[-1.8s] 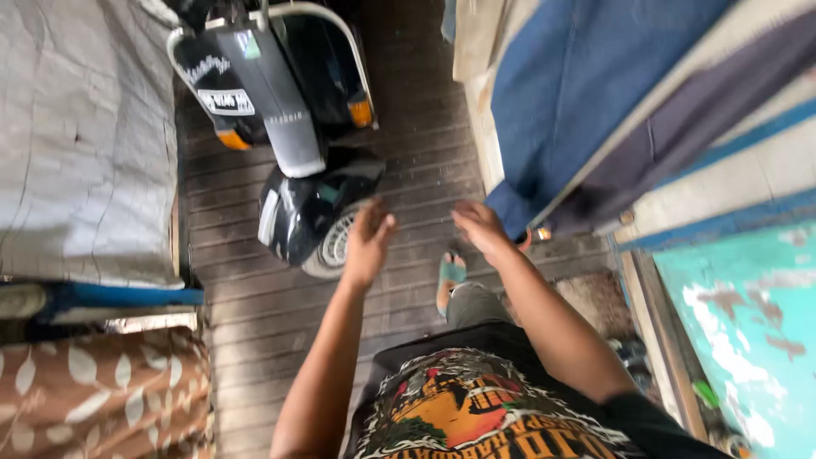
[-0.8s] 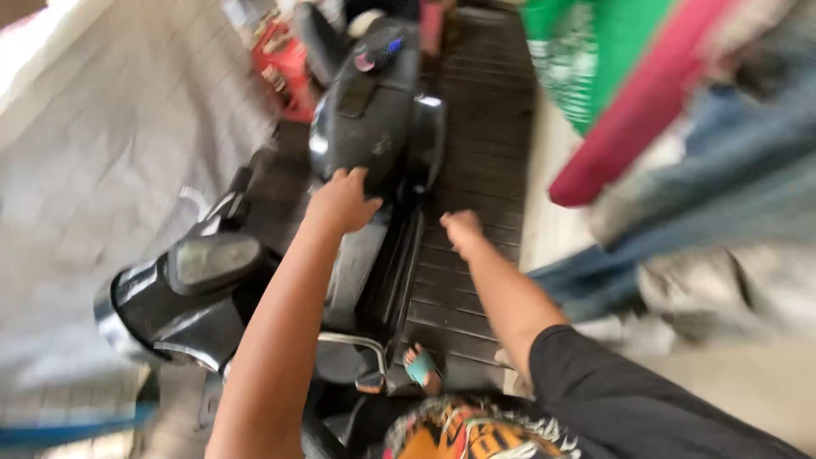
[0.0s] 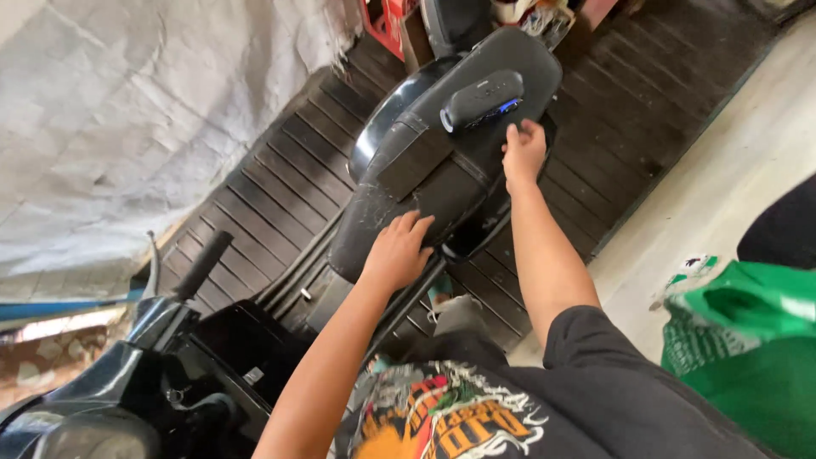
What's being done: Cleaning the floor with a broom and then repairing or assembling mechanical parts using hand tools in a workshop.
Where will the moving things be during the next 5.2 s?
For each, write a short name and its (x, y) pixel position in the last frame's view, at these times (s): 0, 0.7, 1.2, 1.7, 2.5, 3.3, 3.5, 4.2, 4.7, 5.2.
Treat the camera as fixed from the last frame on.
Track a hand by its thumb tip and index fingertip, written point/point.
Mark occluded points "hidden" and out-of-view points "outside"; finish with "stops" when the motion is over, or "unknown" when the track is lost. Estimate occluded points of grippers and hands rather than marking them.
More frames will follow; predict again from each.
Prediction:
left hand: (428, 250)/(429, 214) (448, 223)/(446, 196) (449, 223)/(446, 196) (449, 223)/(445, 198) (448, 225)/(444, 201) (435, 238)/(427, 215) (367, 285)/(357, 272) outside outside outside
right hand: (511, 126)/(521, 122) (512, 111)/(515, 113) (511, 113)/(519, 112) (505, 117)/(520, 110) (504, 119)/(520, 108) (498, 130)/(524, 114) (437, 181)/(454, 163) outside outside outside

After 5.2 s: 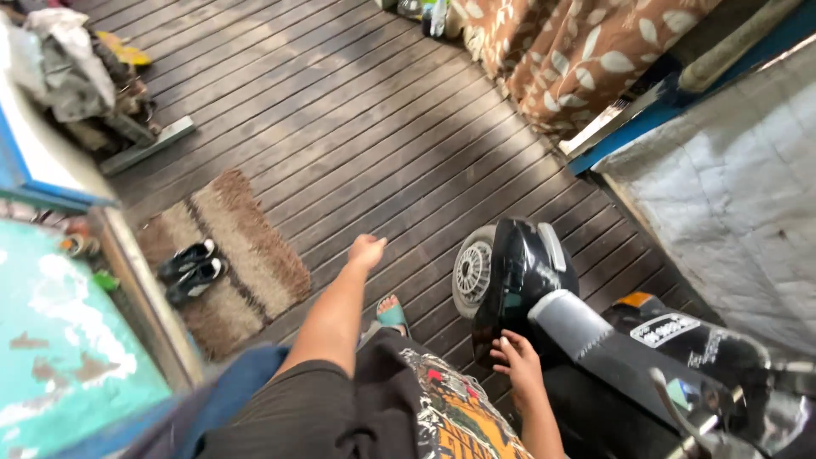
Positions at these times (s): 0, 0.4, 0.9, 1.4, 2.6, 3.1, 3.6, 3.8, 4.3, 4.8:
broom with green head and yellow bristles: (122, 50) (122, 50) (122, 50) (122, 50) (122, 50) outside outside outside outside outside
left hand: (386, 239)/(374, 239) (324, 198)/(322, 200) (224, 126)/(228, 131) (115, 80)/(124, 85) outside outside outside outside outside outside
right hand: (502, 339)/(500, 331) (460, 235)/(458, 233) (326, 52)/(327, 56) outside outside outside outside outside outside outside

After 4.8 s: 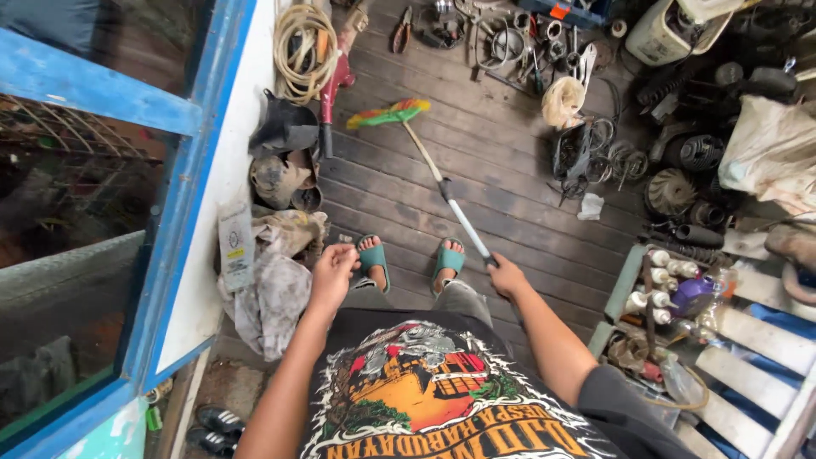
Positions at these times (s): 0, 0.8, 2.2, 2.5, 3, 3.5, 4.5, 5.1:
broom with green head and yellow bristles: (445, 189) (458, 200) (426, 273) (526, 271) (458, 305) (535, 338) (515, 405) outside
left hand: (351, 251)/(352, 249) (393, 283)/(391, 280) (387, 442)/(385, 435) outside/(390, 458) outside/(411, 457) outside outside outside
right hand: (489, 266)/(492, 251) (532, 243)/(532, 257) (469, 349)/(453, 338) (560, 361)/(563, 352) (523, 418)/(509, 403) outside/(590, 451) outside outside

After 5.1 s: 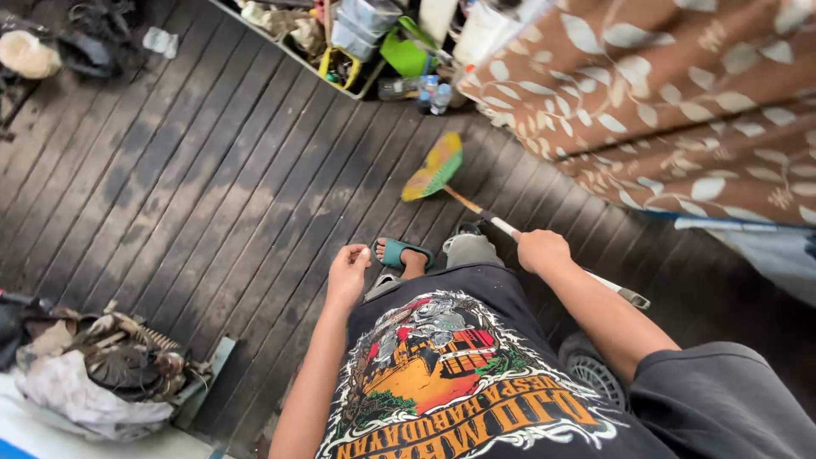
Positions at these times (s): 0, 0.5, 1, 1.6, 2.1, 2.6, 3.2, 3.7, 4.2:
broom with green head and yellow bristles: (487, 215) (498, 226) (591, 210) (561, 221) (488, 314) outside outside outside outside
left hand: (367, 251)/(367, 249) (439, 293)/(435, 288) (481, 329)/(478, 324) (470, 417)/(467, 411) outside outside outside outside outside
right hand: (522, 241)/(519, 235) (537, 242)/(536, 240) (629, 220)/(631, 220) (582, 236)/(580, 230) (514, 310)/(512, 302) (458, 402)/(448, 393) outside/(476, 446) outside outside

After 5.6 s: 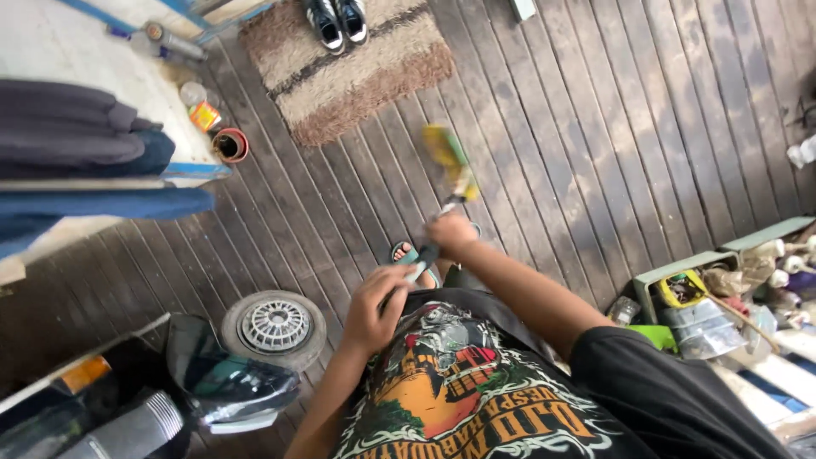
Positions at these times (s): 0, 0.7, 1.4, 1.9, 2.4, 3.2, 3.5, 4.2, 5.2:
broom with green head and yellow bristles: (453, 201) (371, 215) (624, 82) (642, 42) outside outside outside outside outside
left hand: (403, 288)/(408, 286) (332, 344)/(325, 320) (551, 164)/(547, 147) (580, 114)/(574, 95) outside outside outside outside outside
right hand: (439, 244)/(438, 239) (358, 270)/(355, 258) (555, 146)/(552, 141) (568, 112)/(568, 109) (628, 13)/(624, 5) outside outside outside outside

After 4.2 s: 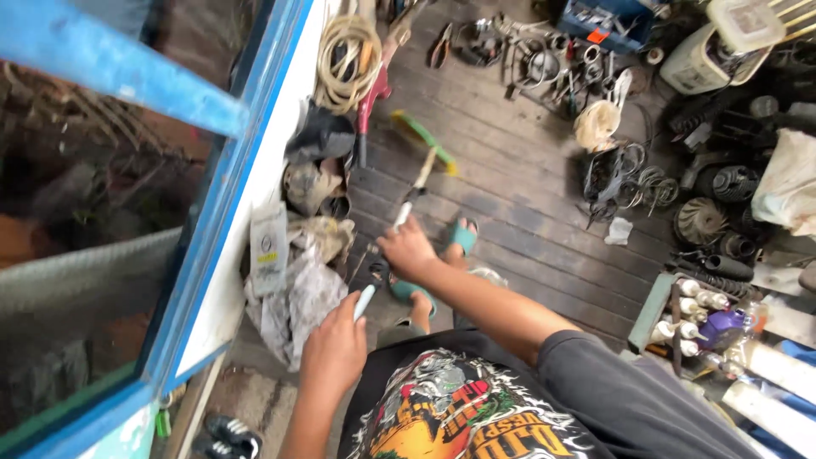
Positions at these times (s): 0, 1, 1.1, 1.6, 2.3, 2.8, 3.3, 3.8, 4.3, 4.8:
broom with green head and yellow bristles: (413, 195) (510, 83) (527, 96) (566, 122) (557, 170) (613, 227) (666, 362) (704, 396) (694, 436) (716, 340)
left hand: (363, 315)/(357, 291) (463, 129)/(461, 115) (484, 126)/(490, 121) (480, 121)/(489, 107) (485, 171)/(490, 161) (556, 230)/(563, 213) (623, 345)/(628, 335) (663, 393)/(672, 375) (654, 407)/(662, 397) (669, 337)/(680, 319)
right hand: (394, 262)/(389, 247) (463, 153)/(459, 138) (479, 157)/(477, 146) (494, 159)/(497, 150) (492, 195)/(496, 184) (533, 231)/(540, 220) (598, 332)/(601, 330) (620, 354)/(637, 356) (621, 391)/(634, 389) (635, 333)/(646, 326)

